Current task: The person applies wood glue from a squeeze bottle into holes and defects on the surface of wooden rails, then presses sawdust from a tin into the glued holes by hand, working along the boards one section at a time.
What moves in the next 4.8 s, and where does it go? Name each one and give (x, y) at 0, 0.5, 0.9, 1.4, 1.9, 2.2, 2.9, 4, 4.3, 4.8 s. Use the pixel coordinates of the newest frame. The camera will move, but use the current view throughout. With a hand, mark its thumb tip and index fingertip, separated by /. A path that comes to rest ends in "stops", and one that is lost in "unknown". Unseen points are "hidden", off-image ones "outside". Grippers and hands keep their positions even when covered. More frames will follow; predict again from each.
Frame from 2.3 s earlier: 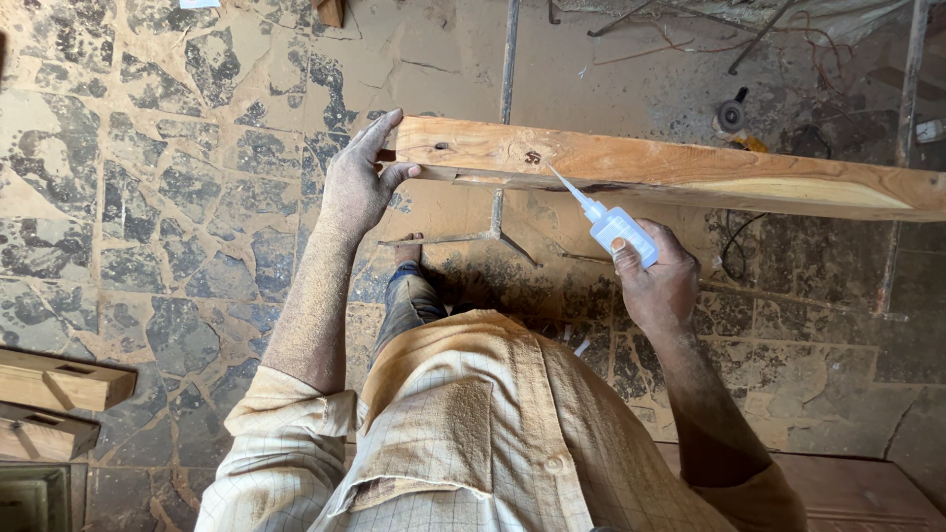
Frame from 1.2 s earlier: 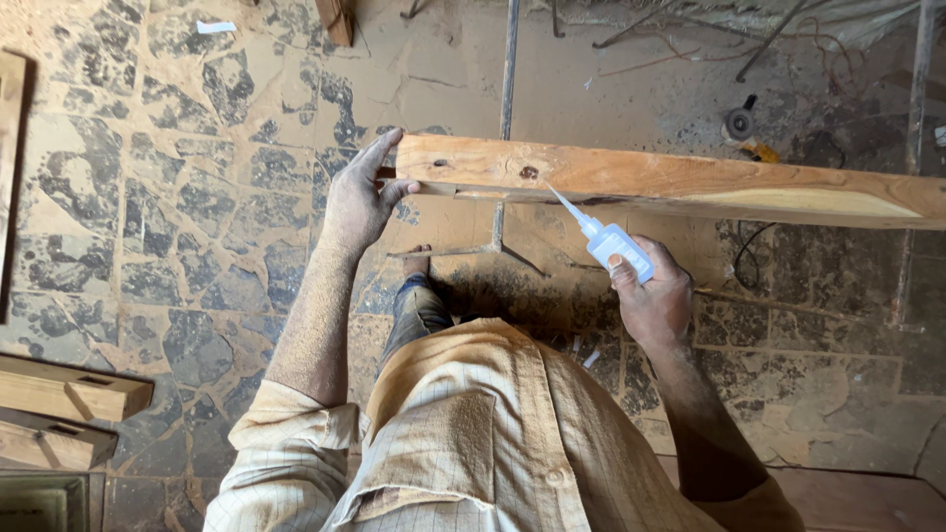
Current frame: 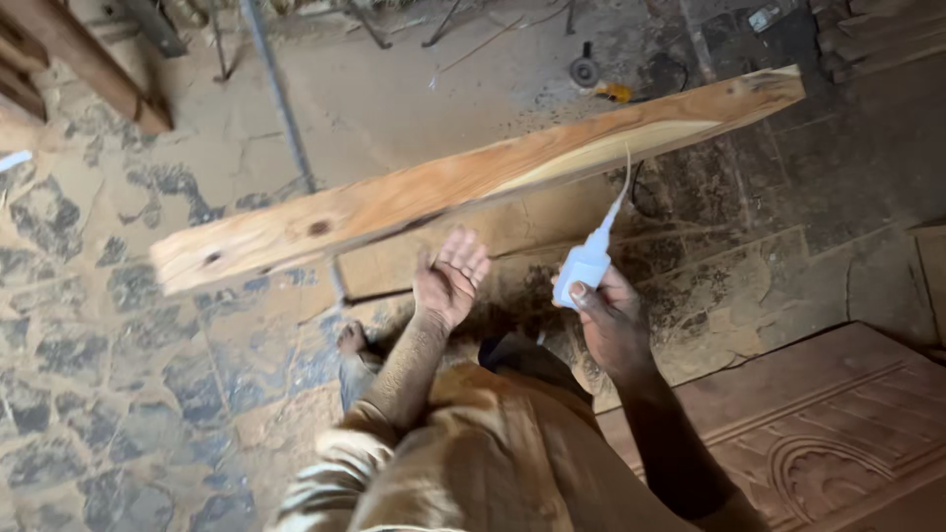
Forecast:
long wooden rail with knot holes: (495, 173) (504, 179) (420, 223) (288, 235) outside outside hidden hidden hidden hidden
white glue squeeze bottle with long nozzle: (582, 273) (651, 143) (599, 126) (418, 133) outside outside hidden hidden hidden hidden
left hand: (420, 231)/(464, 222) (423, 192)/(438, 146) (403, 221)/(418, 181) (274, 225)/(311, 166) outside outside outside outside outside outside
right hand: (580, 289)/(574, 262) (643, 157)/(644, 141) (580, 152)/(601, 119) (384, 163)/(436, 105) outside outside unknown

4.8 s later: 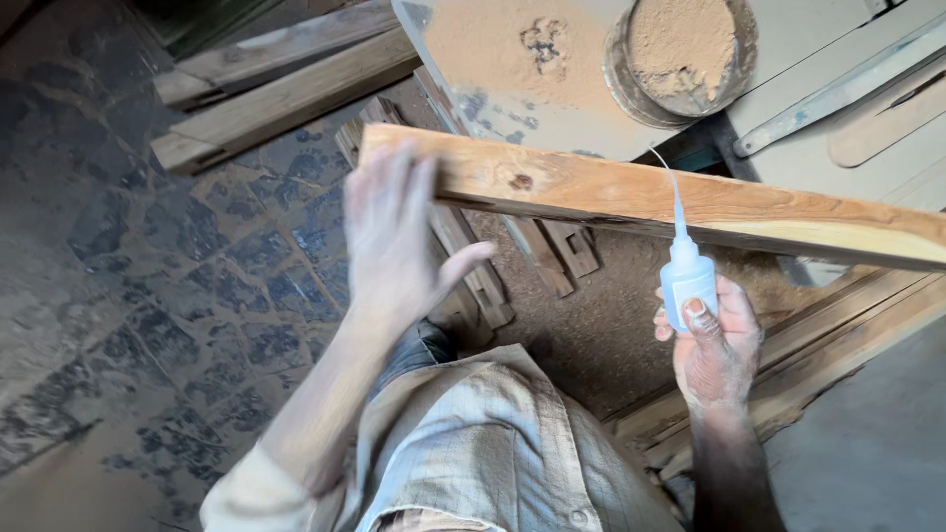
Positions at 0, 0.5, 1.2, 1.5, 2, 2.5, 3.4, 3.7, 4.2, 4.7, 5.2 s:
white glue squeeze bottle with long nozzle: (689, 291) (682, 283) (642, 283) (643, 281) (649, 279) (645, 275) (592, 281) (520, 269) (419, 244) (403, 231) (371, 268)
left hand: (485, 259)/(418, 170) (533, 276)/(484, 154) (486, 239)/(444, 125) (474, 240)/(444, 134) (471, 231)/(449, 134) (468, 232)/(451, 135) (579, 318)/(567, 268) (531, 294)/(526, 263) (437, 264)/(422, 234) (422, 251)/(407, 224) (390, 282)/(375, 258)
right hand: (697, 306)/(697, 272) (685, 298)/(688, 264) (639, 298)/(646, 266) (637, 289)/(648, 260) (638, 287)/(652, 260) (633, 284)/(650, 255) (590, 292)/(613, 264) (540, 298)/(551, 256) (539, 267)/(536, 155) (613, 111)/(620, 90) (561, 59)/(562, 67)

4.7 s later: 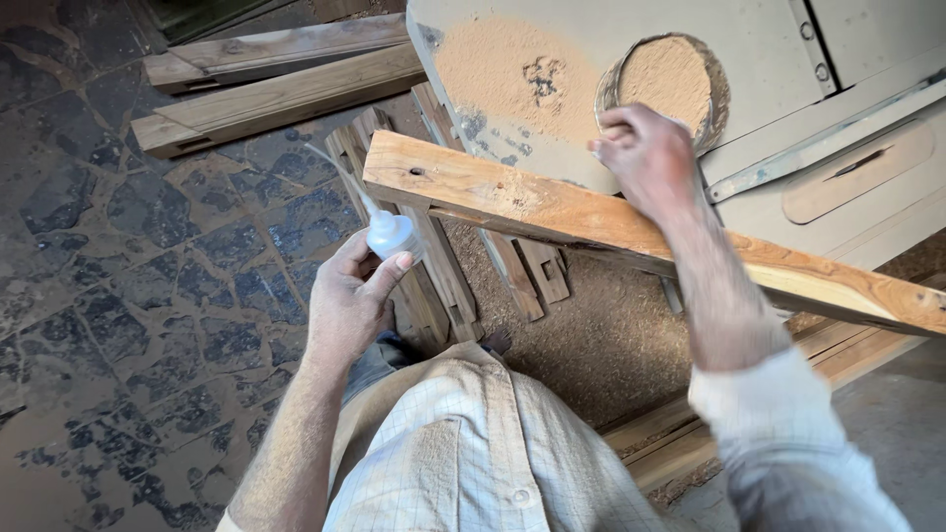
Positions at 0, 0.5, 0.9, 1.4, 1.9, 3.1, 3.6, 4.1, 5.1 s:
white glue squeeze bottle with long nozzle: (393, 236) (357, 270) (386, 252) (404, 260) (411, 260) (548, 343) (561, 331) (573, 331) (575, 327)
left hand: (410, 258)/(398, 231) (375, 285)/(361, 261) (405, 272)/(387, 241) (416, 280)/(402, 249) (420, 281)/(407, 249) (512, 345)/(524, 335) (380, 224)/(380, 210) (381, 214)/(377, 182) (383, 213)/(382, 181)
right hand: (598, 149)/(606, 132) (555, 97)/(555, 104) (530, 194)/(532, 187) (538, 205)/(532, 199) (585, 96)/(578, 92) (540, 341)/(560, 322) (549, 328)/(573, 311) (558, 325)/(584, 308) (560, 323)/(586, 304)

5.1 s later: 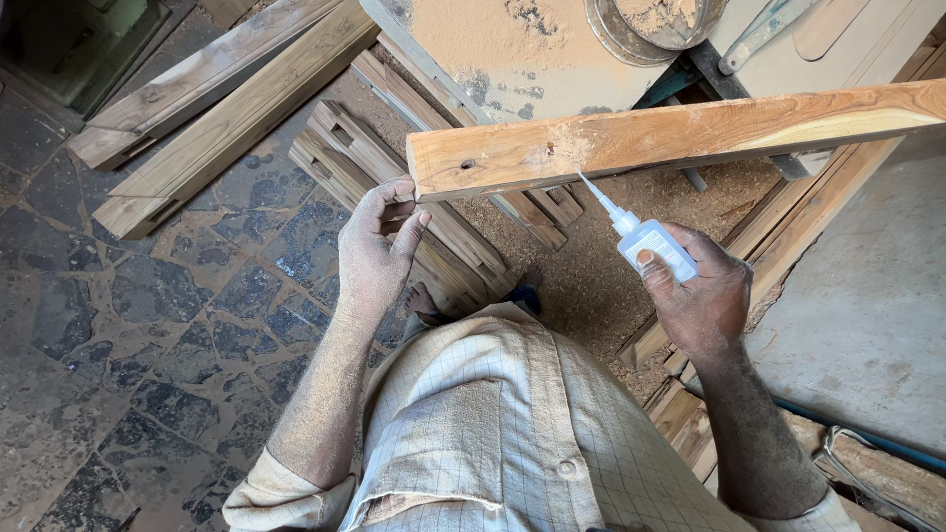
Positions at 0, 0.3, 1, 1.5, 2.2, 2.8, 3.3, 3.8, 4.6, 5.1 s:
white glue squeeze bottle with long nozzle: (656, 253) (658, 250) (660, 248) (660, 246) (658, 242) (654, 251) (511, 237) (444, 304) (464, 289) (467, 285)
left hand: (425, 217)/(410, 185) (426, 220)/(410, 185) (427, 220)/(412, 185) (428, 219)/(412, 184) (428, 218)/(413, 184) (454, 253)/(457, 255) (530, 271)/(515, 232) (473, 305)/(439, 292) (495, 293)/(451, 281) (497, 291)/(453, 277)
right hand: (641, 255)/(657, 226) (641, 252)/(659, 224) (644, 249)/(664, 221) (645, 248)/(665, 219) (640, 244)/(662, 214) (647, 252)/(661, 230) (528, 254)/(521, 217) (492, 40)/(487, 34) (545, 112)/(532, 104) (547, 99)/(535, 97)

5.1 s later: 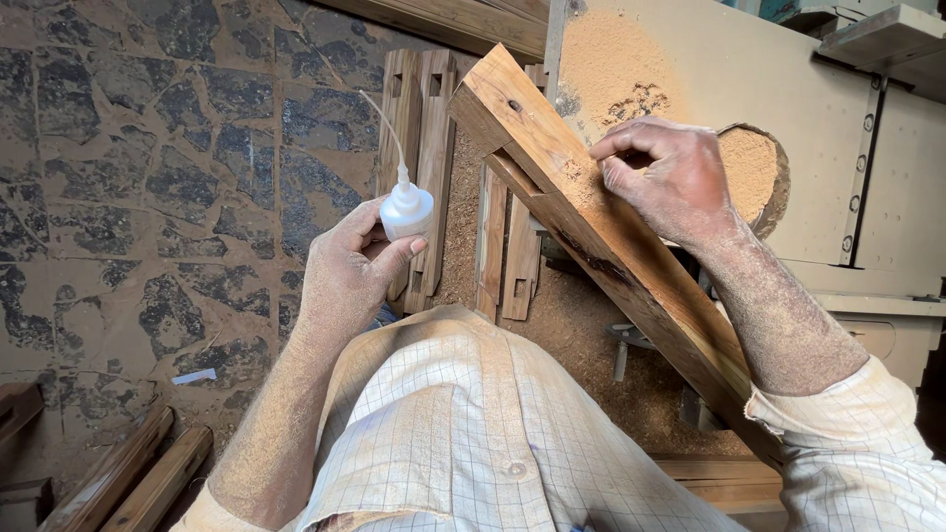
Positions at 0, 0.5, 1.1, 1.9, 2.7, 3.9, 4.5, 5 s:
white glue squeeze bottle with long nozzle: (408, 216) (393, 216) (402, 206) (412, 195) (399, 192) (406, 89) (367, 84) (354, 87)
left hand: (424, 244)/(405, 201) (409, 243)/(390, 202) (418, 234)/(401, 195) (426, 227)/(409, 188) (415, 223)/(396, 183) (402, 121)/(411, 84) (363, 115)/(372, 81) (351, 118)/(360, 82)
right hand: (604, 166)/(597, 157) (596, 168)/(589, 161) (596, 171)/(592, 162) (567, 138)/(569, 132) (530, 108)/(526, 105) (463, 187)/(553, 156) (457, 179)/(545, 134) (440, 195)/(531, 153)

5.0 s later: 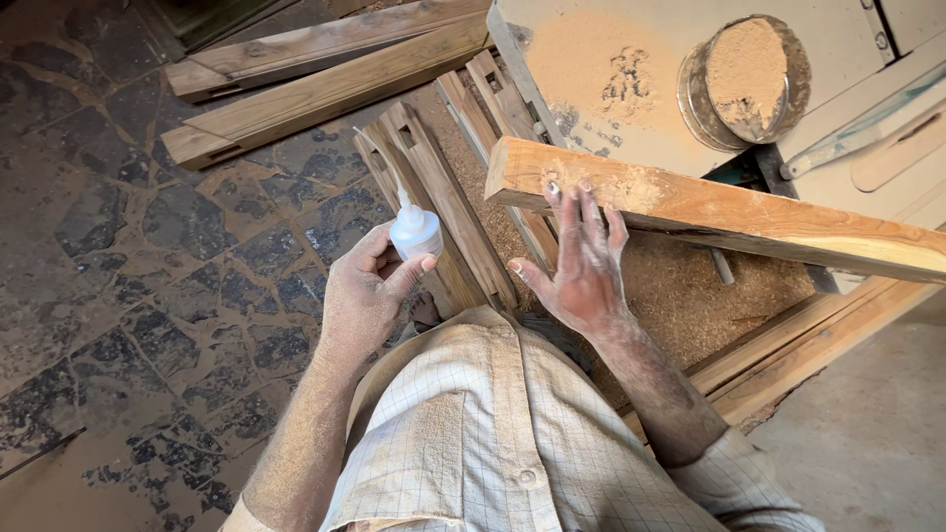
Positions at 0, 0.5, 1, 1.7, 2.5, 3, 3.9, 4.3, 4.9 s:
white glue squeeze bottle with long nozzle: (417, 235) (416, 235) (418, 230) (426, 230) (395, 253) (394, 277) (416, 273) (412, 273) (416, 262)
left hand: (433, 262)/(416, 226) (433, 262)/(416, 226) (433, 259)/(416, 223) (442, 255)/(426, 219) (414, 279)/(398, 246) (412, 297)/(391, 266) (431, 297)/(410, 262) (428, 296)/(409, 261) (432, 286)/(415, 249)
right hand: (517, 259)/(579, 189) (515, 248)/(587, 179) (514, 243)/(568, 168) (512, 254)/(566, 179) (628, 105)/(636, 96) (626, 135)/(626, 136) (546, 220)/(596, 149) (537, 244)/(565, 179) (550, 227)/(565, 176)

